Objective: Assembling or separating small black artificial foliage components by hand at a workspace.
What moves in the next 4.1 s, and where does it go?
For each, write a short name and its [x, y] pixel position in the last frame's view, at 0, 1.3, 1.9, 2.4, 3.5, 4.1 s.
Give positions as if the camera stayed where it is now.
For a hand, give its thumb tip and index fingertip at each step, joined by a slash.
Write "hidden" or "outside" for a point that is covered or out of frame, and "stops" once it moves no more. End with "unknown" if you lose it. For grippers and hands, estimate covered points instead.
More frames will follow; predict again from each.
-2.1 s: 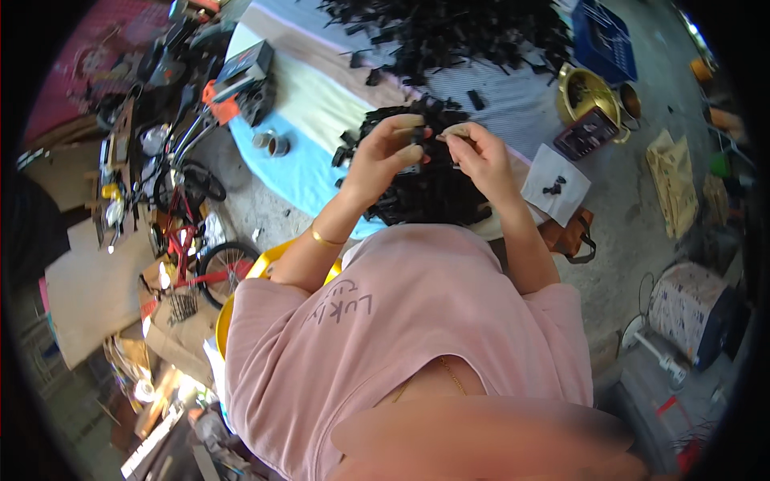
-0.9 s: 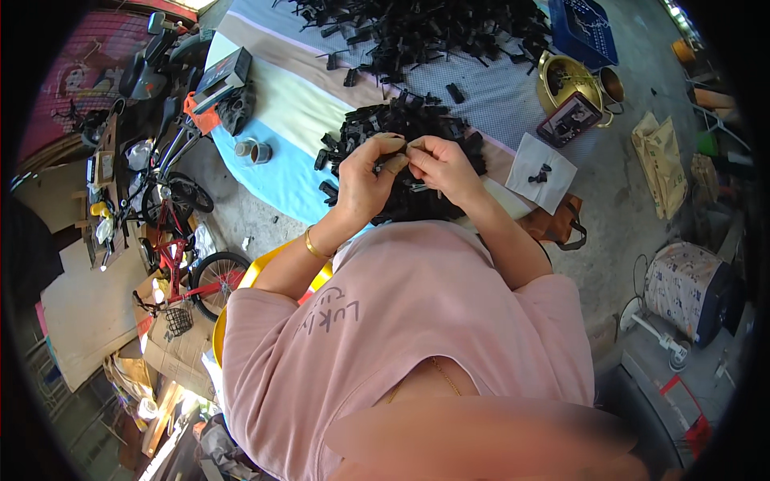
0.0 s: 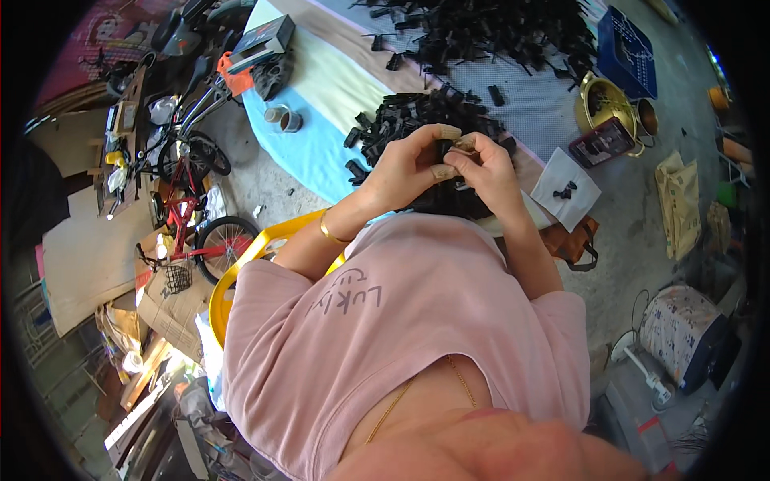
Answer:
small metal trimming blade: [458, 148] hidden [469, 182] [468, 184] hidden [461, 148]
small black plastic piece: hidden [446, 87] [450, 146] [434, 124] [432, 146] hidden
left hand: [452, 168]/[457, 135] [436, 166]/[441, 135] [438, 156]/[458, 126] [437, 138]/[431, 110] [435, 155]/[434, 133] [440, 161]/[449, 134]
right hand: [447, 153]/[451, 149] [455, 88]/[460, 85] [447, 143]/[446, 150] [459, 144]/[450, 150] [441, 148]/[436, 156] [446, 159]/[458, 147]

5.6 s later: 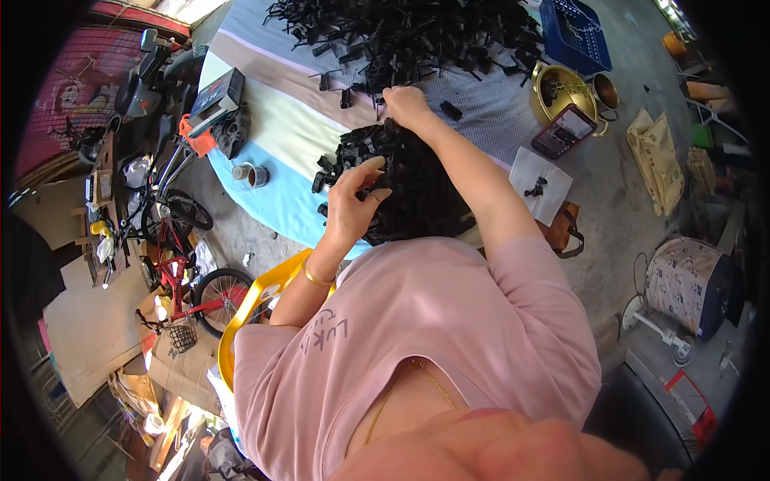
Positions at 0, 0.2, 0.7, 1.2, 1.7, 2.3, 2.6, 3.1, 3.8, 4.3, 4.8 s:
small metal trimming blade: hidden [400, 98] [402, 129] [405, 177] [424, 189] [447, 204] [439, 200] [426, 193] [407, 184] [413, 209] hidden
small black plastic piece: [379, 101] [390, 96] [391, 182] [391, 174] [396, 180] hidden hidden hidden hidden hidden hidden
small black plastic piece: hidden hidden hidden hidden hidden [425, 187] [417, 204] [402, 181] [398, 183] [395, 181] hidden
left hand: [388, 193]/[383, 162] [386, 182]/[379, 155] [389, 179]/[400, 161] [402, 188]/[399, 156] [398, 185]/[396, 170] [404, 218]/[407, 178] [414, 218]/[409, 206] [402, 190]/[395, 167] [405, 191]/[402, 168] [389, 189]/[389, 172] [394, 200]/[390, 173]
right hand: [390, 101]/[389, 96] [398, 105]/[398, 95] [408, 193]/[399, 181] [415, 175]/[403, 173] [405, 180]/[395, 182] [431, 188]/[431, 175] [422, 203]/[420, 189] [413, 182]/[410, 183] [416, 183]/[414, 186] [399, 180]/[400, 189] [387, 101]/[395, 97]

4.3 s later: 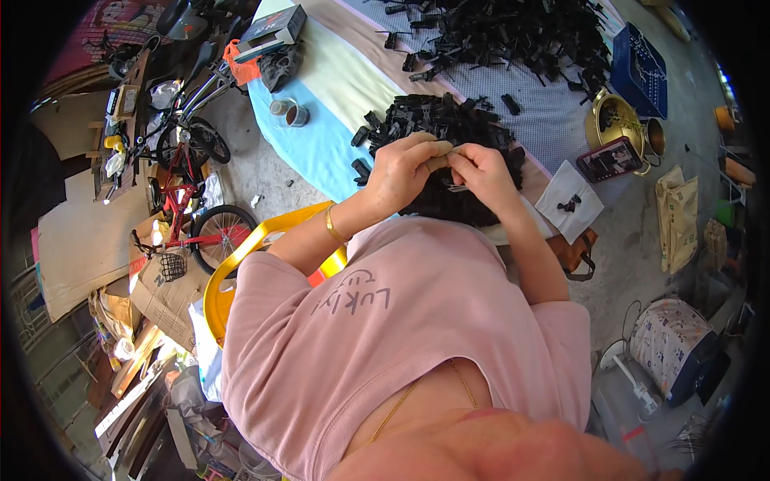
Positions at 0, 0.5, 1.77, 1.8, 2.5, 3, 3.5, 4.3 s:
small metal trimming blade: [457, 188] hidden [459, 142] [458, 142] [466, 157] hidden hidden hidden
small black plastic piece: hidden hidden hidden hidden [453, 155] [458, 193] [462, 162] [447, 157]
left hand: [441, 161]/[446, 143] [441, 173]/[445, 145] [457, 155]/[458, 128] [457, 155]/[457, 129] [460, 180]/[461, 129] [454, 205]/[458, 177] [458, 170]/[454, 149] [449, 164]/[450, 144]
right hand: [451, 155]/[449, 164] [448, 77]/[456, 76] [466, 148]/[457, 151] [465, 148]/[456, 152] [459, 161]/[465, 153] [465, 188]/[469, 177] [481, 163]/[474, 157] [465, 156]/[463, 158]

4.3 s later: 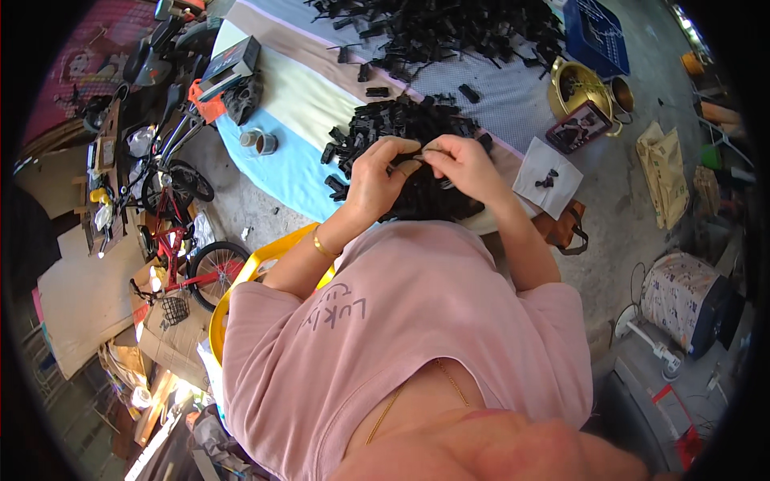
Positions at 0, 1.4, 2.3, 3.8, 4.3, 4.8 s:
left hand: [414, 163]/[412, 143] [417, 193]/[425, 125] [426, 159]/[420, 138] [432, 174]/[431, 143] [424, 169]/[420, 153] [392, 155]/[393, 132]
right hand: [429, 152]/[428, 154] [412, 166]/[413, 157] [437, 153]/[428, 154] [443, 156]/[434, 154] [433, 163]/[424, 167] [421, 103]/[425, 100]

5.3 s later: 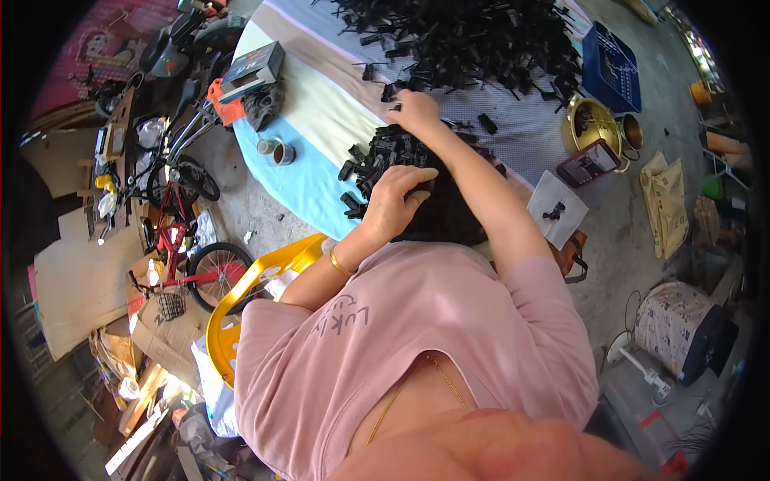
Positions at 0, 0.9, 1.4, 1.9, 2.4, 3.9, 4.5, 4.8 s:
small metal trimming blade: hidden [408, 91] [450, 152] [455, 163] [461, 176] hidden hidden hidden
small black plastic piece: [387, 93] [396, 89] [434, 144] [437, 167] hidden hidden hidden hidden
small black plastic piece: hidden hidden hidden hidden hidden hidden [461, 227] [452, 201]
left hand: [425, 197]/[431, 173] [405, 178]/[404, 154] [430, 156]/[432, 127] [425, 151]/[418, 129] [442, 207]/[444, 159] [448, 196]/[442, 154] [438, 250]/[450, 209] [454, 214]/[452, 204]
right hand: [388, 114]/[402, 103] [409, 94]/[413, 93] [444, 160]/[445, 148] [445, 181]/[450, 170] [444, 185]/[453, 175] [458, 188]/[458, 179] [473, 223]/[466, 209] [469, 196]/[461, 183]

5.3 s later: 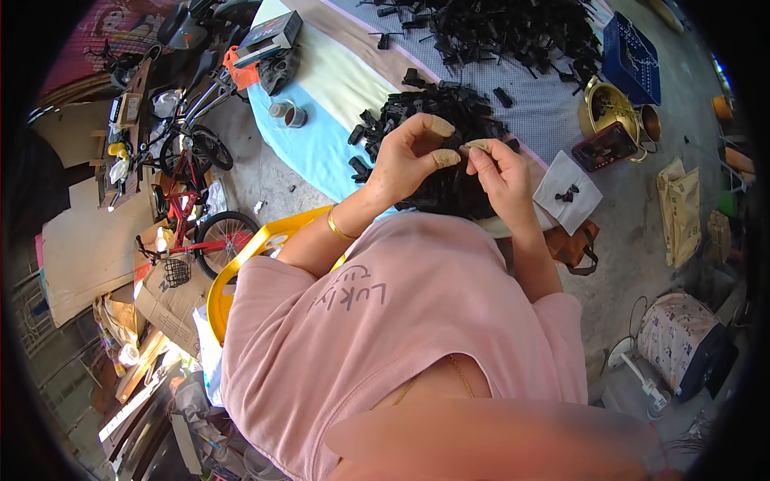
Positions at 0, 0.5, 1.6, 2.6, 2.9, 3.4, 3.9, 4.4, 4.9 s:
small metal trimming blade: hidden [467, 150] hidden [479, 114] hidden hidden hidden [476, 150] [474, 157]
small black plastic piece: hidden hidden hidden [461, 108] [459, 109] [458, 115] [455, 131] hidden hidden
small black plastic piece: hidden hidden hidden hidden hidden hidden hidden [437, 125] [455, 150]
left hand: [454, 157]/[447, 134] [461, 155]/[460, 138] [439, 161]/[449, 143] [455, 138]/[460, 86] [460, 130]/[462, 87] [459, 132]/[451, 105] [453, 138]/[454, 123] [432, 113]/[446, 102] [460, 175]/[466, 132]
right hand: [475, 150]/[467, 151] [471, 151]/[464, 157] [451, 80]/[455, 76] [466, 117]/[467, 116] [467, 124]/[464, 120] [471, 128]/[464, 128] [462, 135]/[455, 138] [467, 156]/[473, 149] [457, 161]/[468, 150]

